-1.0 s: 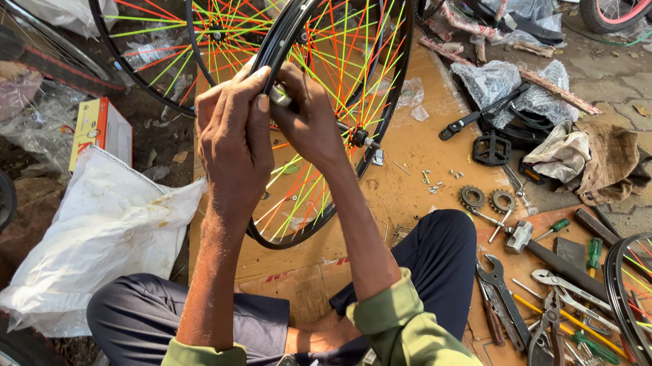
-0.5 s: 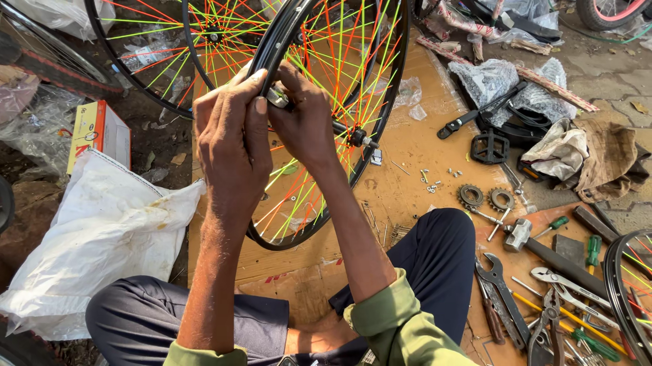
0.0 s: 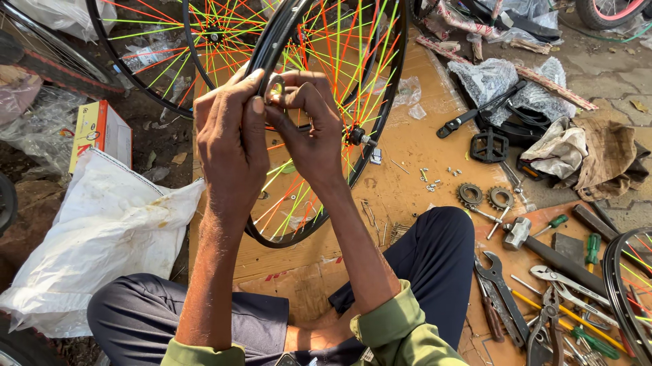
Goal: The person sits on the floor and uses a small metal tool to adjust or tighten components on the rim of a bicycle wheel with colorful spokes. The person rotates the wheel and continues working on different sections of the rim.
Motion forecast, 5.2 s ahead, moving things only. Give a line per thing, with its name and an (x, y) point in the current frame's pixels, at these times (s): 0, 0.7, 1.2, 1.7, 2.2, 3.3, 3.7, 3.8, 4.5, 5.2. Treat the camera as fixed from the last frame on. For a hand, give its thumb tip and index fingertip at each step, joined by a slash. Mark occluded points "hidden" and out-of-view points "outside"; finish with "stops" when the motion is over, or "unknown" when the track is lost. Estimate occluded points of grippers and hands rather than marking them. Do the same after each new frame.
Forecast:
small round metal spoke wrench: (276, 91) (302, 82) (283, 73) (284, 84) (286, 94) (271, 98) (280, 102) (273, 100) (303, 82) (276, 98)
left hand: (257, 99)/(260, 77) (263, 122)/(263, 98) (248, 122)/(248, 99) (246, 137)/(246, 115) (244, 137)/(245, 115) (255, 99)/(252, 90) (253, 101)/(252, 95) (255, 102)/(253, 100) (258, 110)/(255, 102) (252, 135)/(248, 131)
right hand: (269, 108)/(285, 99) (283, 84)/(287, 64) (286, 89)/(301, 72) (280, 106)/(285, 91) (282, 104)/(292, 93) (272, 108)/(284, 106) (274, 117)/(287, 97) (280, 97)/(277, 93) (289, 107)/(305, 78) (270, 117)/(276, 91)

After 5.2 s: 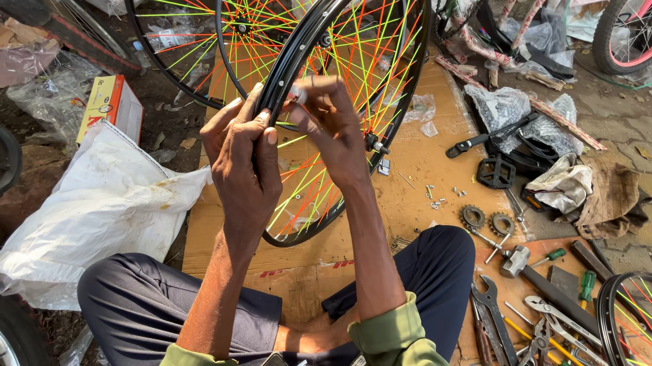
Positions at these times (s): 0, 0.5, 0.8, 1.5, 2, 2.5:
small round metal spoke wrench: (298, 95) (286, 95) (281, 92) (294, 102) (291, 100) (306, 86)
left hand: (271, 127)/(268, 124) (275, 84)/(274, 81) (265, 88)/(266, 94) (283, 97)/(280, 100) (276, 97)/(274, 102) (277, 115)/(274, 117)
right hand: (290, 113)/(300, 88) (278, 107)/(279, 82) (271, 104)/(283, 82) (291, 112)/(290, 85) (283, 117)/(303, 104) (303, 102)/(311, 66)

